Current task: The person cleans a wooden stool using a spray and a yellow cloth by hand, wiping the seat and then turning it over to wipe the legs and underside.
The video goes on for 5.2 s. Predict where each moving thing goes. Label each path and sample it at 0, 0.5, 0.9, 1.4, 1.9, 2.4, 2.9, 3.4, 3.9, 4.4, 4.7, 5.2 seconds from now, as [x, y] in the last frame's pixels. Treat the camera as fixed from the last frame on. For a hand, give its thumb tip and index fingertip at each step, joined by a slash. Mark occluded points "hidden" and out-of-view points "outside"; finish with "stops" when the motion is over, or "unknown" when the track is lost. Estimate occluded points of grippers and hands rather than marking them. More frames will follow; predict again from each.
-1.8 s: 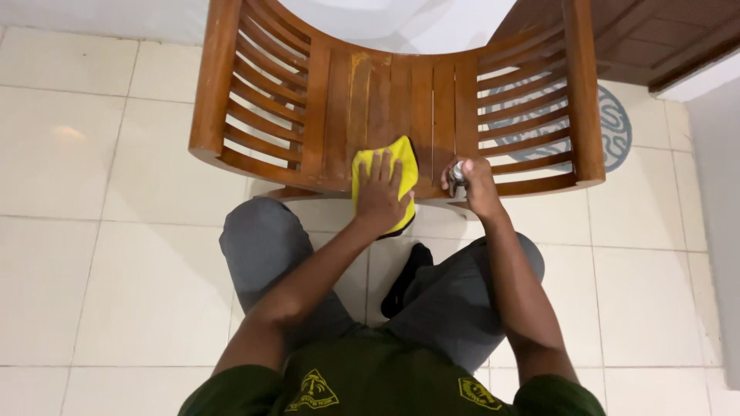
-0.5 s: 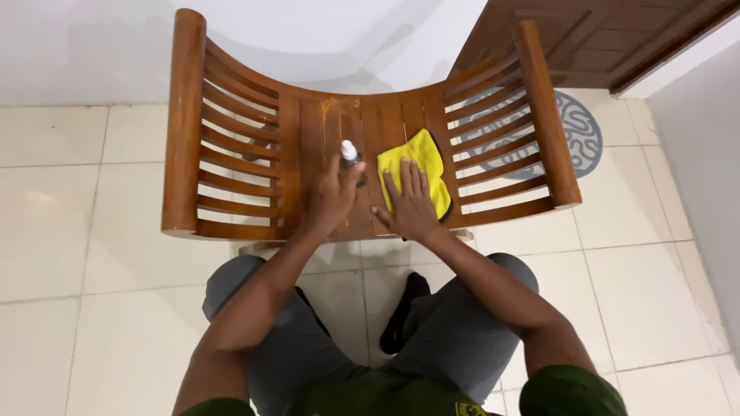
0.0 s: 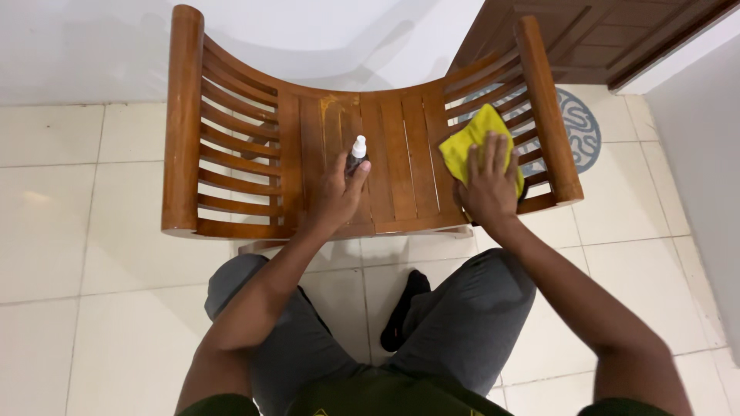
yellow cloth with dark edging: [482, 157] [378, 149] [449, 125] [439, 122] [396, 120] [485, 69] [397, 101] [396, 136] [398, 201] [391, 206] [382, 212] [382, 227]
small spray bottle with white nozzle: [356, 159] [360, 162] [353, 160] [359, 159] [357, 159] [359, 159] [359, 155] [351, 172] [366, 243] [346, 249] [349, 236] [368, 262]
left hand: [366, 164]/[357, 152] [369, 168]/[358, 148] [363, 165]/[357, 158] [368, 164]/[363, 159] [366, 165]/[359, 155] [369, 165]/[360, 155] [368, 161]/[359, 148] [352, 173]/[353, 165] [378, 247]/[372, 234] [362, 240]/[356, 237] [364, 229]/[355, 225] [374, 264]/[368, 254]
right hand: [456, 182]/[477, 143] [357, 176]/[364, 145] [424, 147]/[446, 114] [427, 138]/[432, 109] [378, 142]/[385, 113] [456, 89]/[477, 57] [380, 114]/[388, 91] [370, 163]/[384, 128] [381, 243]/[382, 199] [379, 239]/[374, 208] [386, 228]/[381, 210] [379, 266]/[371, 237]

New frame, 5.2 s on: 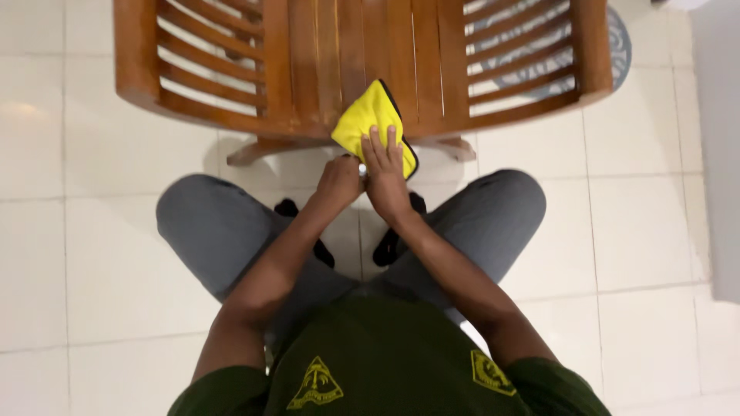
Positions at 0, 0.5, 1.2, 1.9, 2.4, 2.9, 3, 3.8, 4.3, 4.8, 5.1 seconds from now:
curved wooden stool: [364, 64] [364, 64] [364, 64] [364, 64] [366, 47] [358, 27] [361, 22] [361, 37] [359, 35] [359, 45] [356, 54]
yellow cloth with dark edging: [376, 129] [373, 168] stops
small spray bottle with white nozzle: [361, 171] [351, 176] [348, 167] [345, 155] stops
left hand: [367, 175]/[362, 165] [355, 176]/[352, 166] [354, 174]/[347, 162] [336, 138]/[350, 104] [344, 121]/[359, 96] [333, 68]/[346, 30] [331, 63]/[346, 16] [339, 68]/[350, 5] [339, 71]/[340, 12] [343, 69]/[340, 11] [341, 76]/[336, 17]
right hand: [371, 173]/[363, 140] [372, 175]/[371, 149] [353, 185]/[358, 170] [375, 142]/[371, 104] [386, 116]/[373, 96] [385, 76]/[373, 33] [384, 74]/[373, 19] [389, 66]/[378, 4] [379, 69]/[371, 8] [364, 73]/[373, 8] [370, 79]/[368, 15]

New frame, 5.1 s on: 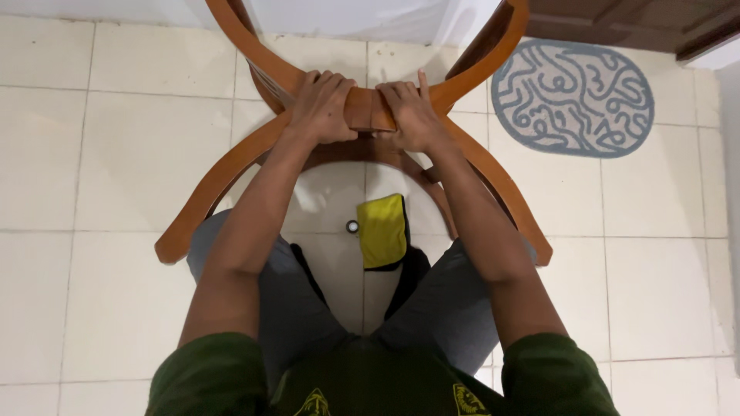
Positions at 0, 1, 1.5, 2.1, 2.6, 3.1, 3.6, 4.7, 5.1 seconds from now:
curved wooden stool: [368, 120] [365, 111] [354, 111] [354, 111] [354, 111] [354, 111] [354, 111] [359, 116] [360, 124]
yellow cloth with dark edging: [383, 231] [383, 231] [383, 231] [383, 231] [383, 231] [378, 225] [380, 197] [330, 92] [332, 100]
small spray bottle with white nozzle: [353, 226] [353, 226] hidden hidden [396, 120] [402, 98] [430, 82] [394, 103] [391, 113]
left hand: [352, 136]/[350, 85] [357, 131]/[350, 81] [363, 215]/[360, 188] [363, 194]/[360, 184] [402, 135]/[383, 93] [373, 213]/[351, 214] [387, 190]/[384, 173] [362, 133]/[342, 80] [357, 143]/[344, 87]
right hand: [379, 140]/[380, 84] [373, 137]/[374, 94] [386, 140]/[373, 107] [392, 155]/[376, 117] [390, 145]/[388, 108] [388, 113]/[397, 84] [415, 96]/[418, 83] [377, 113]/[380, 88] [376, 121]/[378, 97]

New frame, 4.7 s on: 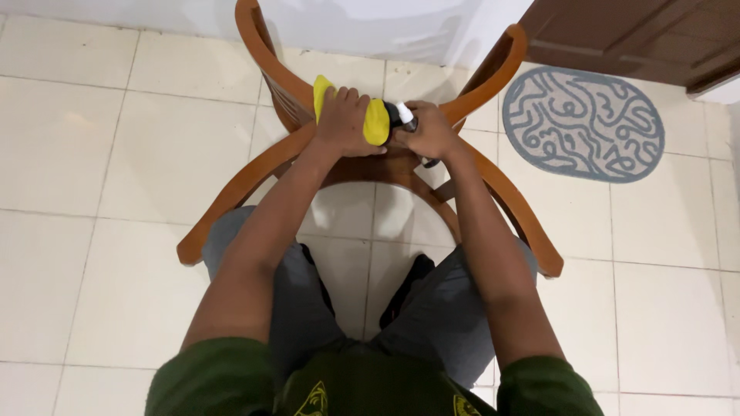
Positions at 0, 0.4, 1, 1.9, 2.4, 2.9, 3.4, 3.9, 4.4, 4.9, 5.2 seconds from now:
yellow cloth with dark edging: [353, 114] [354, 122] [351, 125] [350, 129] [342, 137] [353, 134] [355, 131] [354, 133] [374, 130] [418, 135] [376, 132]
small spray bottle with white nozzle: [414, 129] [410, 138] [435, 142] [439, 129] [443, 141] [434, 116] [436, 116] [449, 112] [460, 103] stops
left hand: [380, 155]/[364, 104] [374, 164]/[365, 111] [349, 165]/[365, 134] [371, 138]/[355, 100] [363, 131]/[343, 107] [373, 134]/[358, 105] [374, 134]/[359, 104] [377, 135]/[361, 102] [403, 138]/[392, 93] [445, 139]/[448, 107] [396, 136]/[401, 104]
right hand: [397, 138]/[401, 114] [395, 145]/[398, 123] [427, 96]/[427, 132] [420, 98]/[438, 138] [433, 107]/[429, 130] [417, 106]/[435, 132] [421, 110]/[443, 126] [435, 107]/[456, 120] [461, 70]/[458, 120] [475, 61]/[457, 105] [471, 66]/[457, 115]

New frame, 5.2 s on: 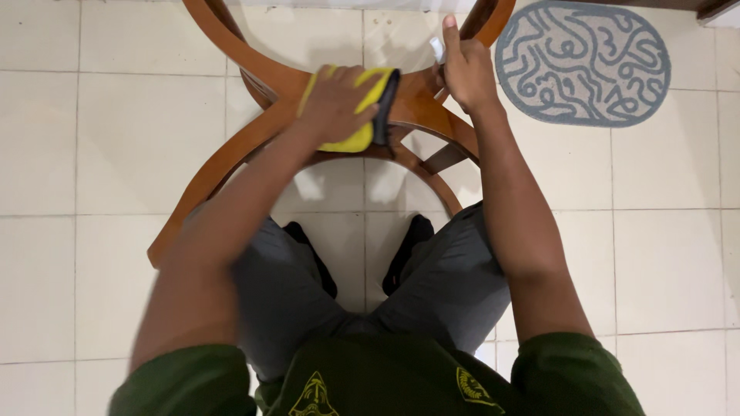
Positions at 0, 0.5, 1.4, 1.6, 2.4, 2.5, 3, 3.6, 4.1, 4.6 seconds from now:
yellow cloth with dark edging: [349, 109] [310, 107] [376, 102] [352, 111] [275, 91] [283, 94] [340, 102] [388, 104] [361, 110] [367, 122]
small spray bottle with white nozzle: [441, 61] [442, 58] [442, 56] [442, 57] [441, 59] [439, 58] [439, 57] [442, 63] [404, 84] [359, 91]
left hand: [375, 108]/[377, 71] [338, 103]/[328, 71] [402, 111]/[413, 83] [378, 133]/[397, 107] [299, 67]/[287, 49] [309, 77]/[300, 55] [375, 98]/[369, 67] [431, 116]/[418, 75] [369, 115]/[351, 65] [364, 101]/[350, 62]
right hand: [451, 18]/[440, 78] [455, 16]/[440, 74] [460, 9]/[439, 70] [458, 12]/[440, 72] [455, 9]/[436, 70] [454, 10]/[437, 71] [457, 5]/[433, 65] [470, 8]/[429, 54] [440, 33]/[414, 11] [393, 49]/[387, 24]

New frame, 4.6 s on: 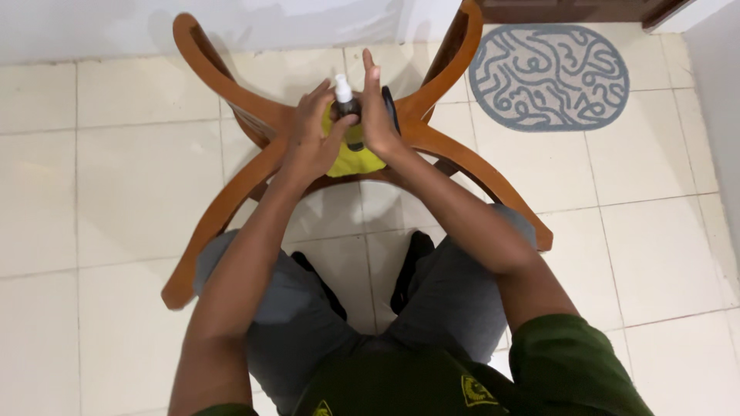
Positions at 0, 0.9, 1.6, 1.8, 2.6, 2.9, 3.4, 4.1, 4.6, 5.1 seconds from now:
yellow cloth with dark edging: [358, 139] [397, 124] [374, 134] [355, 137] [396, 133] [392, 114] [363, 128] [389, 136] [353, 129] [424, 114]
small spray bottle with white nozzle: [348, 112] [290, 95] [286, 87] stops
left hand: [354, 120]/[338, 87] [298, 92]/[276, 71] [292, 87]/[273, 65] [293, 87]/[272, 64] [296, 93]/[276, 70] [294, 92]/[273, 67] [290, 91]/[275, 67] [297, 94]/[277, 68] [291, 92]/[277, 67] [291, 90]/[275, 61]
right hand: [375, 72]/[366, 52] [393, 125]/[395, 94] [368, 134]/[362, 108] [328, 145]/[341, 106] [399, 154]/[383, 117] [396, 115]/[396, 75] [337, 146]/[338, 113] [362, 147]/[373, 114] [320, 150]/[327, 116] [414, 107]/[432, 83]

